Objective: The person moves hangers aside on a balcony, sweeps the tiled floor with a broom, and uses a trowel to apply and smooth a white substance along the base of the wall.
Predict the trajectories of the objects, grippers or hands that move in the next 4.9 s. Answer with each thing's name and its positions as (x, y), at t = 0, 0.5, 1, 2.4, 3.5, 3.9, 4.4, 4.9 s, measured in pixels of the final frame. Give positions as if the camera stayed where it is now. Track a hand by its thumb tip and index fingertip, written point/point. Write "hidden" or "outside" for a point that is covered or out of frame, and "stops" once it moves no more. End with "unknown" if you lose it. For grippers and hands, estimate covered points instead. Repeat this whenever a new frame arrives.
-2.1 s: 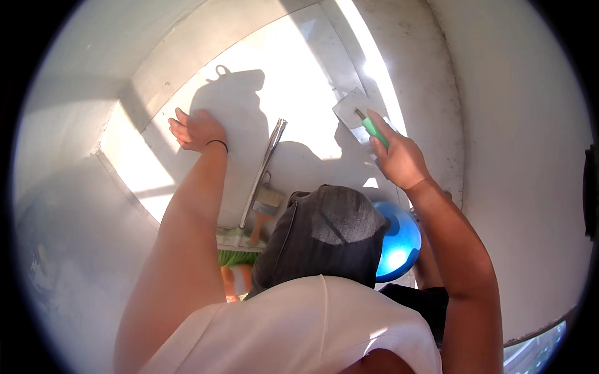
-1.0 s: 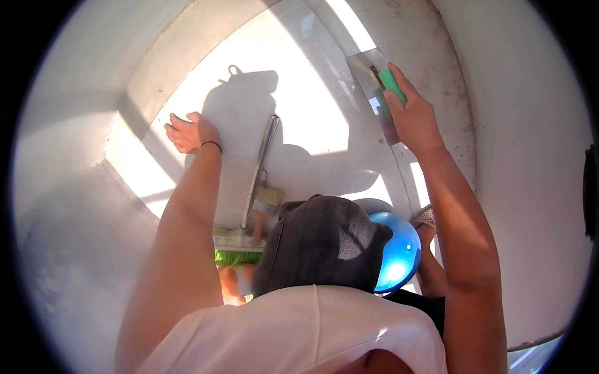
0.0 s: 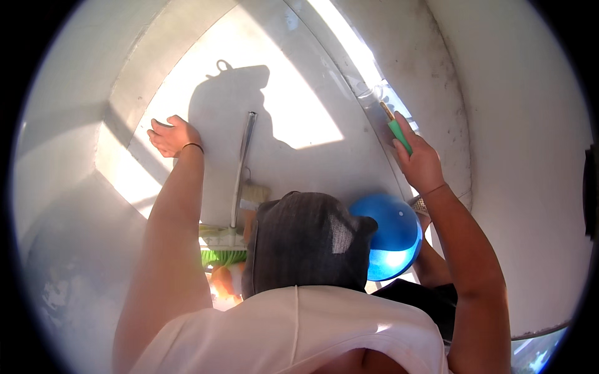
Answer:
steel trowel with green handle: (394, 127) (395, 133) (393, 98) (432, 74) (432, 166) (432, 122) (428, 153) (420, 186)
right hand: (397, 145)/(398, 114) (401, 146)/(404, 117) (401, 102)/(397, 70) (442, 76)/(448, 61) (436, 175)/(447, 158) (433, 130)/(444, 116) (429, 157)/(438, 151) (424, 189)/(434, 184)

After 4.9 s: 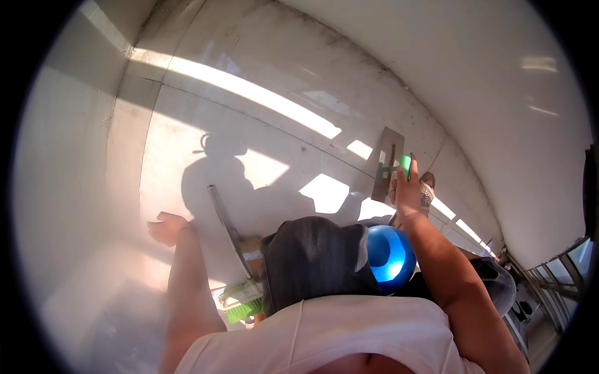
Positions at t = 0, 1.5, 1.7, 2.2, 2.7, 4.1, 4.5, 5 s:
steel trowel with green handle: (393, 165) (323, 185) stops
green broom with short metal handle: (248, 271) (173, 280) (162, 285) (129, 264) (154, 253) (129, 349) (133, 360) (126, 331)
left hand: (158, 217)/(149, 223) (227, 253)/(223, 252) (173, 263)/(169, 258) (122, 243)/(119, 237) (223, 188)/(227, 178) (178, 270)/(174, 275) (184, 269)/(181, 278) (188, 270)/(186, 279)
right hand: (400, 164)/(411, 152) (270, 259)/(265, 253) (222, 278)/(209, 257) (365, 204)/(351, 196) (236, 215)/(188, 210) (94, 272)/(127, 260) (87, 311)/(96, 303) (86, 309)/(93, 307)

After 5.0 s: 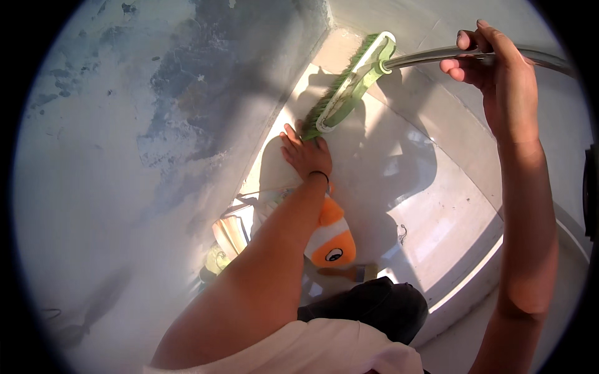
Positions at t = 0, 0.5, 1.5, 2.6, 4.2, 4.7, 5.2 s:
green broom with short metal handle: (388, 64) (437, 108) (491, 172) (501, 295) (536, 269) (503, 316) (508, 298)
left hand: (317, 137)/(298, 126) (314, 136)/(295, 123) (311, 133)/(296, 120) (336, 120)/(318, 105) (388, 153)/(382, 135) stops
right hand: (480, 25)/(472, 44) (539, 95)/(532, 116) (559, 197)/(550, 210) (523, 356)/(511, 360) (545, 319)/(539, 321) (511, 355)/(500, 359) (510, 335)/(502, 336)

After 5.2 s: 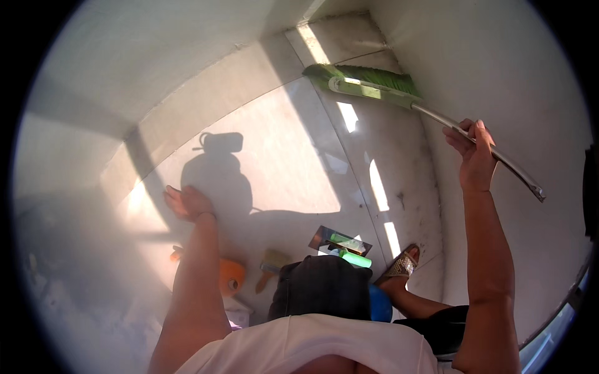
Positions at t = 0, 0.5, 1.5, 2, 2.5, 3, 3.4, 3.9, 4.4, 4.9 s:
green broom with short metal handle: (412, 105) (397, 67) (380, 128) (344, 116) (337, 73) (366, 53) (387, 107) (398, 112) (434, 213) (368, 172)
right hand: (479, 122)/(472, 137) (466, 66)/(462, 84) (395, 217)/(384, 206) (373, 197)/(367, 184) (414, 114)/(398, 97) (436, 104)/(421, 85) (453, 162)/(443, 143) (458, 165)/(449, 147) (472, 294)/(476, 269) (407, 237)/(399, 216)

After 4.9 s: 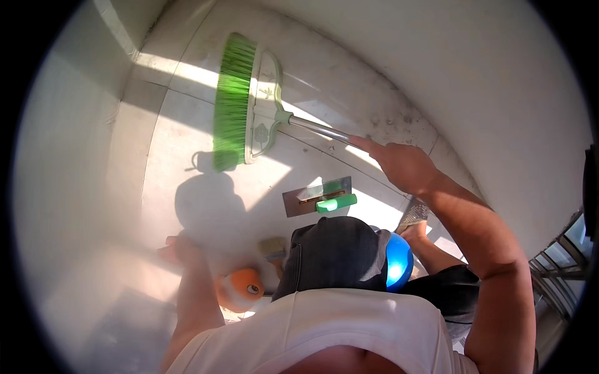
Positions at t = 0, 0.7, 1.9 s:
steel trowel with green handle: (321, 197) (321, 197) (302, 219)
green broom with short metal handle: (286, 118) (358, 145) (316, 131)
left hand: (168, 240)/(161, 247) (162, 240)/(156, 246) (299, 230)/(304, 217)
right hand: (379, 157)/(356, 139) (438, 202)/(428, 182) (388, 180)/(376, 158)

